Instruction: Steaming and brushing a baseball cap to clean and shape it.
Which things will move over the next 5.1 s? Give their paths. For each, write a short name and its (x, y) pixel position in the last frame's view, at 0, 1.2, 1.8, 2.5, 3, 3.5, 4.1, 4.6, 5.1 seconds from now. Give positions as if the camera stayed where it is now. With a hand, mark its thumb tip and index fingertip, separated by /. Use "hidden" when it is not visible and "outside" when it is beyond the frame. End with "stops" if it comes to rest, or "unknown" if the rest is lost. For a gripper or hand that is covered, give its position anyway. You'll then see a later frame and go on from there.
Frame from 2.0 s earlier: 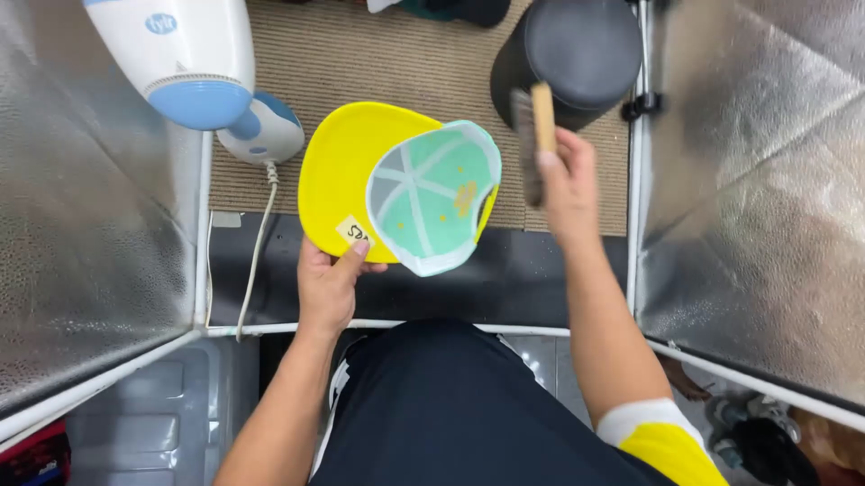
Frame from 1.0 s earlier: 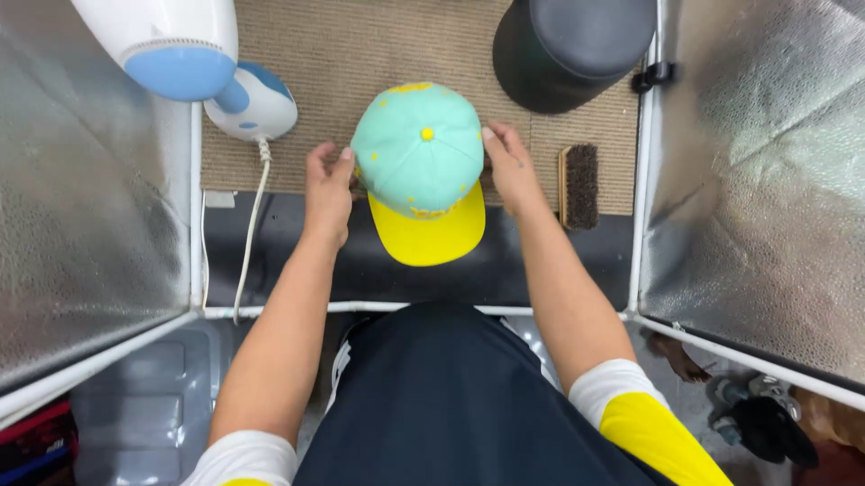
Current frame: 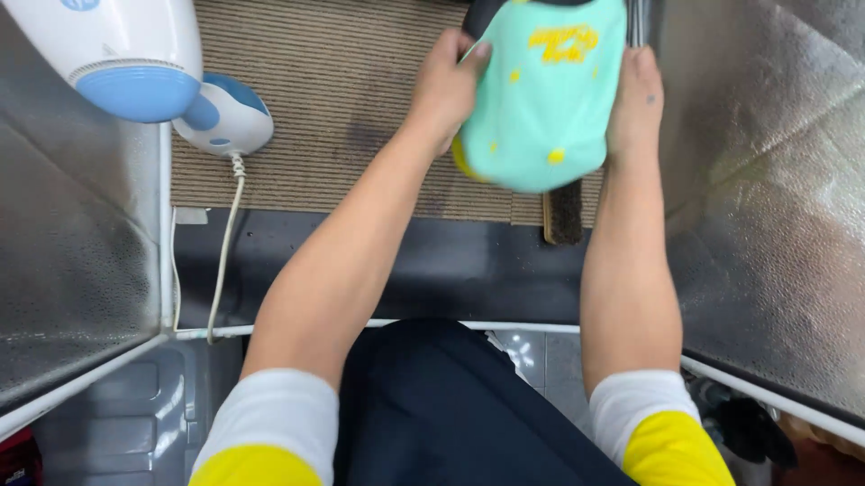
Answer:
mint green cap with yellow brim: (543, 92) (444, 129) (430, 134) (430, 141) (434, 124) (434, 125) (432, 137) stops
left hand: (484, 44)/(473, 62) (364, 38)/(346, 66) (355, 152)/(361, 159) (370, 173)/(372, 178) (368, 171)/(372, 177) (370, 184)/(362, 175) (408, 222)/(400, 219) (347, 192)/(342, 180) (353, 117)/(356, 115)
right hand: (635, 48)/(634, 83) (526, 66)/(532, 95) (512, 83)/(519, 105) unknown

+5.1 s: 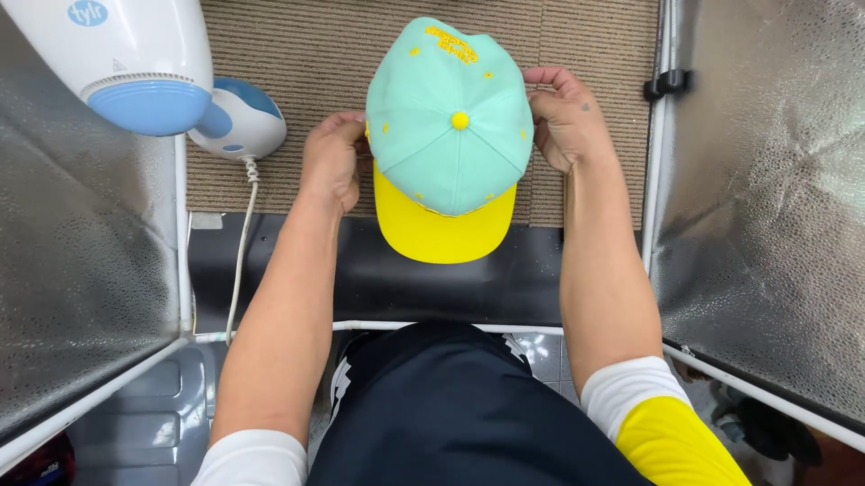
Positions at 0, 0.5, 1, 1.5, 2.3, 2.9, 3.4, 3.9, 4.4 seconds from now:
mint green cap with yellow brim: (447, 140) (447, 152) (437, 152) (430, 151) (434, 156) (442, 153) stops
wooden bristle brush: (568, 198) (568, 198) hidden hidden hidden hidden (598, 170) (447, 139) (434, 85)
left hand: (363, 118)/(366, 115) (371, 111)/(374, 117) (387, 212)/(385, 206) (420, 231)/(415, 217) (416, 232)/(410, 221) (406, 239)/(360, 209) (478, 206)/(461, 163) stops
right hand: (522, 99)/(526, 77) (505, 111)/(518, 100) (452, 80)/(442, 53) (429, 67)/(414, 50) (410, 37)/(440, 66) unknown

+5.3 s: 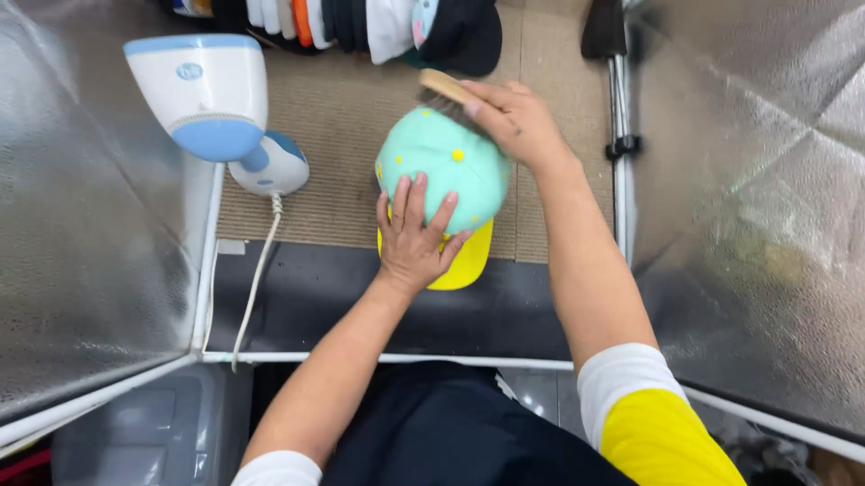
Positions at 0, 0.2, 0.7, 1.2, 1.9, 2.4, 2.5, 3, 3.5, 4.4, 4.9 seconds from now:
wooden bristle brush: (457, 100) (481, 97) (508, 145) (518, 195) (511, 197) (450, 214) (441, 183) (481, 150) (464, 83) (379, 140) (369, 161)
left hand: (469, 232)/(454, 194) (468, 233)/(456, 193) (468, 234)/(455, 193) (467, 233)/(455, 193) (403, 256)/(402, 256) (459, 221)/(435, 174) (441, 196)/(419, 150) (467, 171)/(480, 157) (471, 113)/(446, 97) (390, 148)/(373, 128) (388, 181)/(374, 153)
right hand: (465, 112)/(459, 90) (487, 101)/(489, 92) (501, 127)/(496, 125) (523, 176)/(525, 166) (516, 158)/(517, 156) (483, 224)/(466, 227) (468, 216)/(464, 215) (446, 221)/(458, 203) stops

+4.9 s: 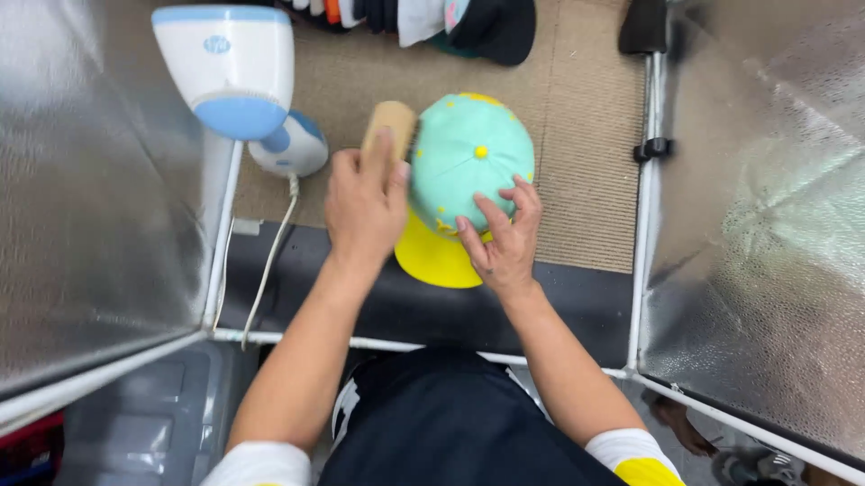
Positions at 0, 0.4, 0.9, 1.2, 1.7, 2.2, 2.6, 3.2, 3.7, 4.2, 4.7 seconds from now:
wooden bristle brush: (389, 149) (509, 148) (471, 86) (456, 74) (398, 168) (377, 174) (431, 201) (463, 84) (506, 87) (559, 176) (479, 218)
left hand: (408, 170)/(396, 140) (491, 164)/(492, 140) (477, 86)/(461, 78) (454, 100)/(446, 86) (397, 189)/(371, 153) (389, 172)/(373, 153) (438, 238)/(411, 193) (416, 248)/(413, 241) stops
right hand: (459, 213)/(476, 195) (462, 214)/(481, 196) (462, 216)/(478, 196) (460, 214)/(478, 195) (459, 216)/(475, 194) (463, 215)/(480, 194) (441, 233)/(431, 203) (460, 112)/(465, 74) (489, 123)/(480, 117) (540, 201)/(553, 175) (493, 245)/(507, 218)

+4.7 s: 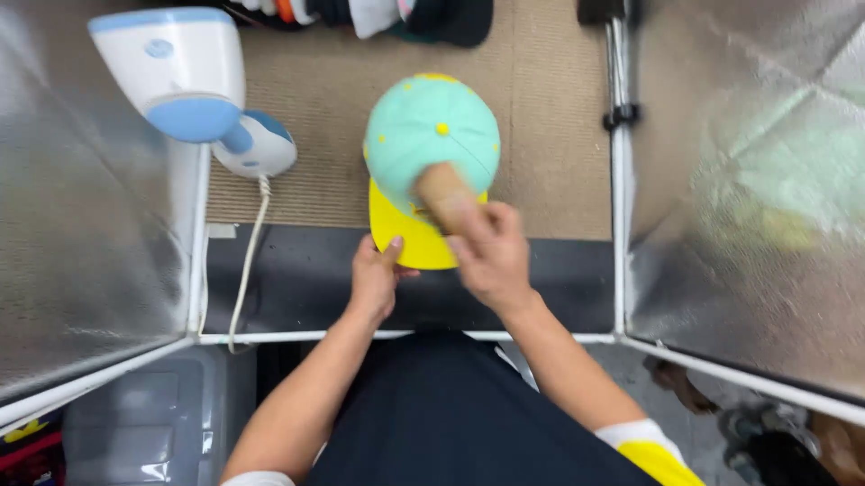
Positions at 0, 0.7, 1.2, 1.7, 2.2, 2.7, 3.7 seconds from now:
wooden bristle brush: (451, 205) (451, 246) (552, 221) (544, 220) (559, 215) stops
white and blue handheld steamer: (205, 108) (205, 108) (205, 108) (205, 108) (205, 108) (205, 108) (379, 26)
left hand: (398, 240)/(397, 239) (375, 243)/(389, 244) (395, 240)/(398, 236) (400, 243)/(400, 239) (406, 244)/(405, 242) (293, 169)/(230, 164) (401, 78)/(383, 47)
right hand: (468, 230)/(478, 202) (463, 264)/(460, 246) (554, 229)/(560, 221) (546, 191)/(562, 180) (436, 185)/(492, 127) (437, 187)/(500, 129) (429, 183)/(453, 149)

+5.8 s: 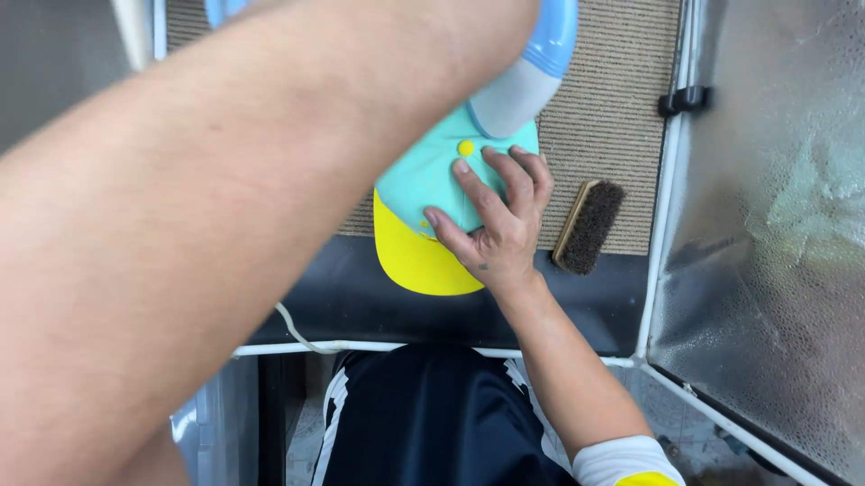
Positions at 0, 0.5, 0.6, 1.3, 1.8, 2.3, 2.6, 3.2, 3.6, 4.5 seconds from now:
white and blue handheld steamer: (520, 61) (463, 50) (450, 48) (336, 27) (445, 14) (249, 155) (274, 240) (288, 222) (252, 201) (369, 30)
right hand: (428, 212)/(456, 166) (424, 215)/(450, 168) (422, 218)/(452, 173) (426, 217)/(457, 177) (438, 211)/(465, 173) (455, 129)/(482, 83) (462, 121)/(477, 73) (462, 119)/(479, 72) (471, 117)/(469, 76) (493, 117)/(486, 76)

